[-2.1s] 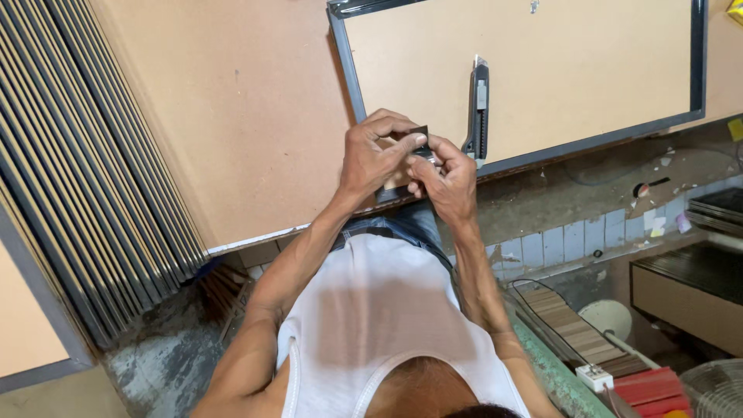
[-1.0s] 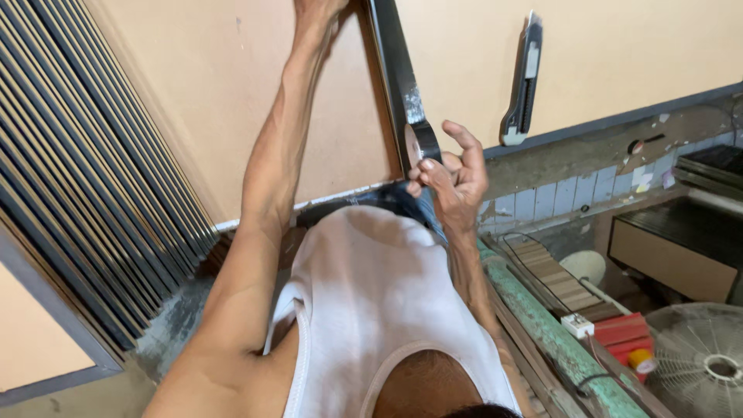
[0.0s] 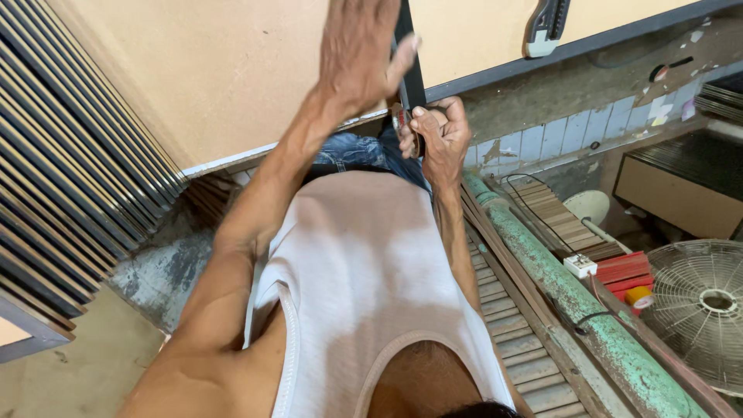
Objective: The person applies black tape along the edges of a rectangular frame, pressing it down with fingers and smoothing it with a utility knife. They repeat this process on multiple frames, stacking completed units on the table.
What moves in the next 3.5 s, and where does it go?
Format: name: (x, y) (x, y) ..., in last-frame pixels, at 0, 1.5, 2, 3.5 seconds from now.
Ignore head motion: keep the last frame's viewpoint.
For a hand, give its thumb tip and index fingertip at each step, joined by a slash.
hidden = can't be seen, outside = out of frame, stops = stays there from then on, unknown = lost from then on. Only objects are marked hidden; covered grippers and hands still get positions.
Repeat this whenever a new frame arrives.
black tape roll: (406, 128) (398, 120) (406, 130) outside
black and grey utility knife: (548, 21) hidden (292, 130) (426, 68)
black-edged rectangular frame: (569, 14) (569, 14) (569, 14) outside
right hand: (420, 111)/(425, 105) (398, 106)/(392, 119) (405, 106)/(398, 119) outside

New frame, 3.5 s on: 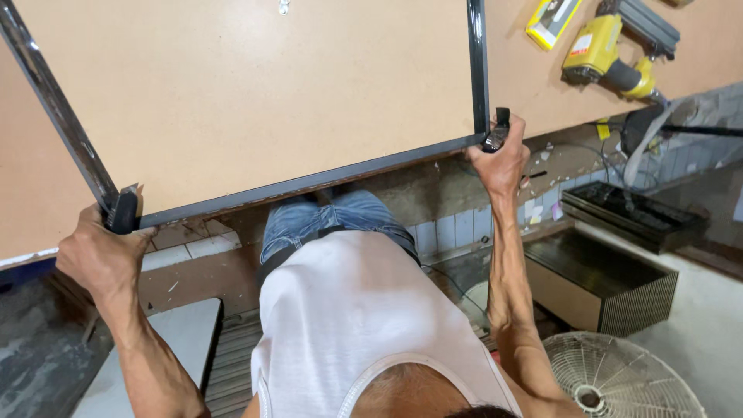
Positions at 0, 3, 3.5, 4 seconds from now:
black tape roll: (496, 136) (538, 105) (510, 107) (501, 107)
black-edged rectangular frame: (267, 75) (425, 116) stops
right hand: (470, 134)/(501, 113) (515, 110)/(521, 98) (485, 117)/(490, 108) (480, 115)/(482, 109)

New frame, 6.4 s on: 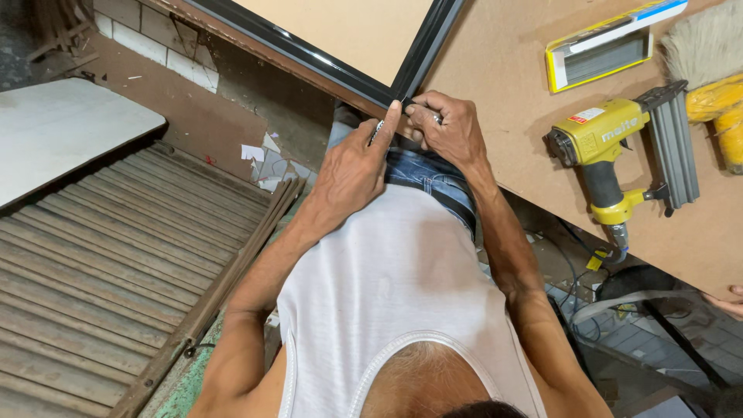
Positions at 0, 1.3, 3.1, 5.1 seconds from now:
black tape roll: (420, 125) (485, 56) outside outside
black and grey utility knife: (376, 132) outside outside outside
black-edged rectangular frame: (325, 23) outside outside outside
left hand: (378, 157)/(394, 99) outside outside unknown
right hand: (413, 107)/(409, 112) (449, 47)/(488, 45) outside outside

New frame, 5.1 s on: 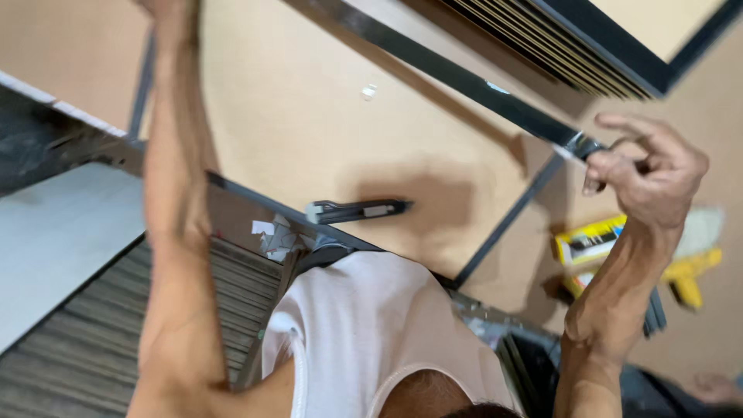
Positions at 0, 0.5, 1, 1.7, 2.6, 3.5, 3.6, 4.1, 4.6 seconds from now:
black tape roll: (594, 157) (600, 179) (588, 175) (566, 164) (567, 183) (545, 171) (543, 172) (561, 159) (559, 269)
black and grey utility knife: (358, 210) (358, 210) (358, 210) (358, 210) (358, 210) (521, 180) (525, 170) (524, 167) (439, 166)
right hand: (593, 145)/(604, 120) (577, 164)/(589, 162) (566, 162)/(576, 162) (563, 150)/(564, 149) (569, 158)/(565, 153) (546, 143)/(546, 142) (545, 144)/(543, 143) (562, 147)/(557, 152) (562, 256)/(562, 250)

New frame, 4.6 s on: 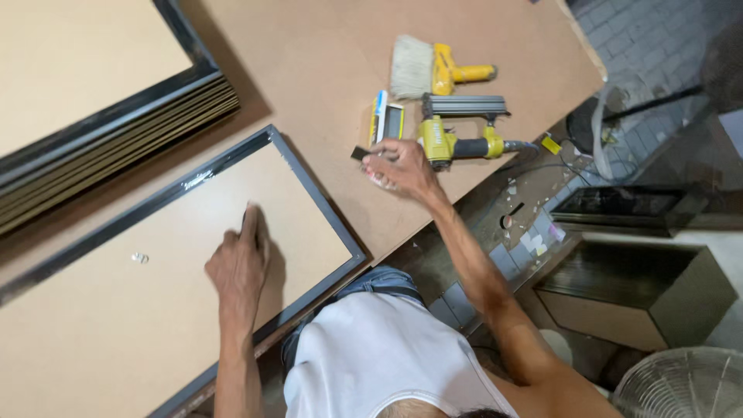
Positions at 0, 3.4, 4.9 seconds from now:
black tape roll: (381, 166) (373, 293) (346, 324)
black and grey utility knife: (248, 225) (240, 312) (252, 280)
right hand: (366, 160)/(367, 157) (365, 272)/(367, 272) (348, 317)/(347, 305)

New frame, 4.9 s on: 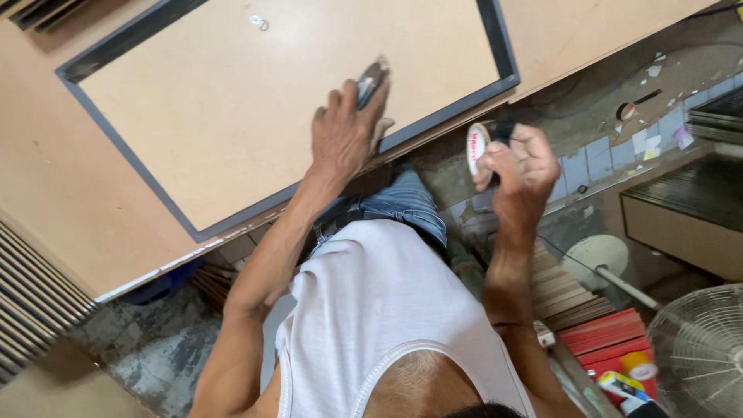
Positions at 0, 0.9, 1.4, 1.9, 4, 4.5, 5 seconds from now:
black tape roll: (485, 153) (195, 235) (209, 233) (224, 248) (260, 250) stops
black and grey utility knife: (369, 88) (114, 192) (114, 192) (114, 192) (114, 192) (114, 192) (135, 218)
left hand: (398, 122)/(392, 79) (105, 109)/(124, 111) (182, 203)/(187, 180) (182, 187)/(191, 180) (232, 190)/(195, 165) unknown
right hand: (491, 144)/(492, 131) (190, 240)/(206, 198) (213, 247)/(223, 215) (222, 251)/(234, 218) (259, 236)/(272, 226) (250, 235)/(258, 233) (254, 233)/(258, 241)

